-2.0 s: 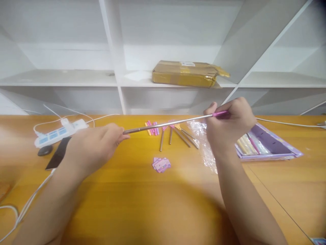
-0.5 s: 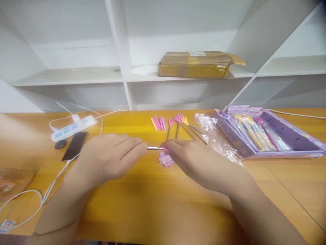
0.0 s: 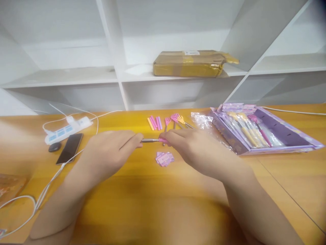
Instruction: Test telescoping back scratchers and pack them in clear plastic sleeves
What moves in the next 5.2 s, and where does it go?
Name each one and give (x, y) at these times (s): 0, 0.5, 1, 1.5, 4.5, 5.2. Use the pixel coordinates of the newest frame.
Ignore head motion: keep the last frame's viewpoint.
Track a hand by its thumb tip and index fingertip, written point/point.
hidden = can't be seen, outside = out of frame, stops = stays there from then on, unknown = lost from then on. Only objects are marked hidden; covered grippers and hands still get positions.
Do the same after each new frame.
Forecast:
pink telescoping back scratcher: (146, 141) (144, 139) (143, 135) (147, 139) (196, 107) (143, 132)
left hand: (137, 144)/(138, 139) (135, 143)/(136, 138) (133, 139)/(136, 132) (139, 142)/(142, 137) (119, 121)/(120, 119) (139, 136)/(141, 133)
right hand: (173, 144)/(166, 145) (168, 140)/(163, 139) (167, 135)/(162, 131) (157, 141)/(166, 141) unknown

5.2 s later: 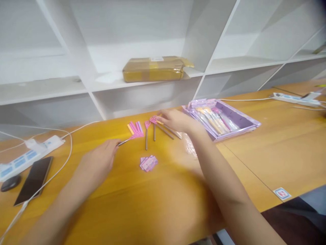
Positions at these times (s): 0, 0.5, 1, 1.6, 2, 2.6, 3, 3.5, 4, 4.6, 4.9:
pink telescoping back scratcher: (121, 143) (121, 148) (126, 151) (135, 150) (122, 136) (127, 137) (151, 116) (132, 163) (128, 164) (132, 160) (136, 157)
clear plastic sleeve: hidden hidden hidden (156, 71) (117, 111) (123, 115) (10, 97) outside outside (23, 120) (34, 101)
left hand: (116, 148)/(119, 144) (117, 151)/(119, 147) (121, 154)/(123, 152) (126, 159)/(137, 160) (128, 154)/(133, 145) (135, 157)/(129, 164) (84, 138)/(80, 151) (52, 140)/(59, 149) (57, 140)/(62, 146) (87, 143)/(94, 149) (100, 150)/(99, 145)

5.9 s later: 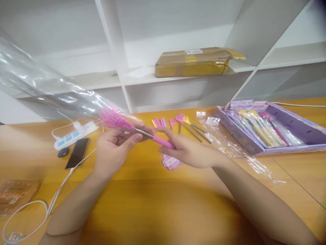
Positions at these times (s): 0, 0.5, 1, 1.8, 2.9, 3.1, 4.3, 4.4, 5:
pink telescoping back scratcher: (141, 131) (134, 134) (133, 129) (131, 123) (126, 122) (133, 124) (143, 125) stops
clear plastic sleeve: (66, 92) (82, 108) (109, 115) (116, 120) (126, 122) (132, 123) (140, 123) (140, 123) (139, 120)
left hand: (142, 134)/(143, 129) (157, 148)/(165, 142) (136, 122)/(138, 122) (133, 120)/(135, 121) (145, 126)/(141, 119) (151, 129)/(142, 119) (157, 139)/(155, 127) (157, 139)/(155, 127) (161, 159)/(163, 146)
right hand: (158, 149)/(152, 133) (156, 150)/(151, 127) (161, 153)/(155, 142) (171, 131)/(177, 143) (164, 151)/(158, 132) (164, 148)/(164, 148) (155, 161)/(155, 151) (154, 160)/(154, 149) (156, 155)/(155, 147)

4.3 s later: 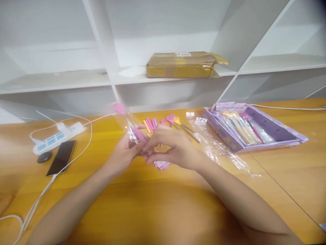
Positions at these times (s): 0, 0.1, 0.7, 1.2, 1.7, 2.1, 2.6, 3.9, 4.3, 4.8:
pink telescoping back scratcher: (133, 127) (133, 127) (132, 126) (145, 134) (152, 140) (152, 142) (147, 159) (149, 161) (148, 162) (148, 168)
clear plastic sleeve: (130, 125) (130, 125) (129, 122) (142, 131) (150, 138) (150, 141) (145, 156) (147, 158) (146, 158) (145, 163)
left hand: (147, 141)/(145, 129) (147, 141)/(146, 129) (151, 161)/(153, 148) (157, 159)/(161, 150) (160, 171)/(168, 157) (161, 172)/(166, 155) (158, 181)/(158, 171) (161, 194)/(160, 183) (159, 185)/(161, 182) (156, 194)/(164, 189)
right hand: (145, 164)/(145, 154) (144, 163)/(144, 152) (146, 158)/(145, 150) (145, 175)/(140, 121) (150, 190)/(149, 113) (154, 153)/(154, 116) (157, 192)/(156, 186) (159, 189)/(158, 198) (159, 185)/(155, 199) (160, 187)/(156, 209)

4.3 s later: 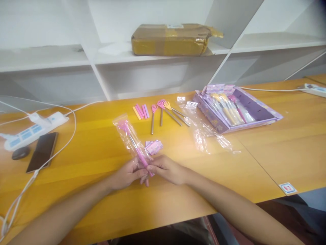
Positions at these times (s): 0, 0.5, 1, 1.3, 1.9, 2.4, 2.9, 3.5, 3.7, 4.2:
pink telescoping back scratcher: (137, 149) (136, 155) (135, 152) (132, 159) (146, 189) (149, 215) (149, 215) stops
clear plastic sleeve: (134, 146) (134, 151) (132, 148) (130, 155) (146, 186) (148, 207) (148, 208) (146, 209) stops
small purple and white label card: hidden hidden hidden hidden (154, 145) (157, 146) (156, 144) (144, 175) stops
left hand: (148, 170)/(151, 166) (145, 178)/(153, 173) (142, 173)/(146, 166) (117, 134)/(120, 132) (135, 149)/(135, 149) (148, 169)/(148, 156) (146, 168)/(150, 161) (142, 165)/(148, 158) (141, 160)/(148, 158) (142, 160)/(148, 158)
right hand: (148, 170)/(145, 183) (148, 172)/(146, 192) (148, 173)/(144, 183) (143, 180)/(146, 187) (156, 150)/(153, 141) (159, 147)/(158, 143) (159, 144)/(160, 143) (154, 176)/(152, 176) (153, 176)/(153, 178) (151, 175)/(151, 177)

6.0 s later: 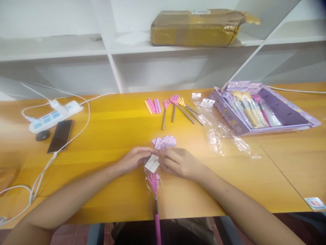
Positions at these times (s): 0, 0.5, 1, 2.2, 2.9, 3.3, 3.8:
pink telescoping back scratcher: (156, 210) (159, 206) (159, 204) stops
clear plastic sleeve: (155, 203) (158, 199) stops
small purple and white label card: (152, 163) (160, 148) (171, 139) (160, 142) (158, 151) (158, 156) (159, 156)
left hand: (153, 153)/(159, 154) (153, 153)/(157, 148) (156, 162)/(163, 156) (145, 146)/(156, 145) (144, 145)/(158, 146) (147, 150)/(160, 144) (150, 154)/(161, 142)
right hand: (163, 163)/(159, 162) (164, 152)/(165, 152) (171, 142)/(174, 144) (166, 147)/(167, 145) (165, 150)/(160, 147) (165, 153)/(162, 153) (166, 151)/(162, 147)

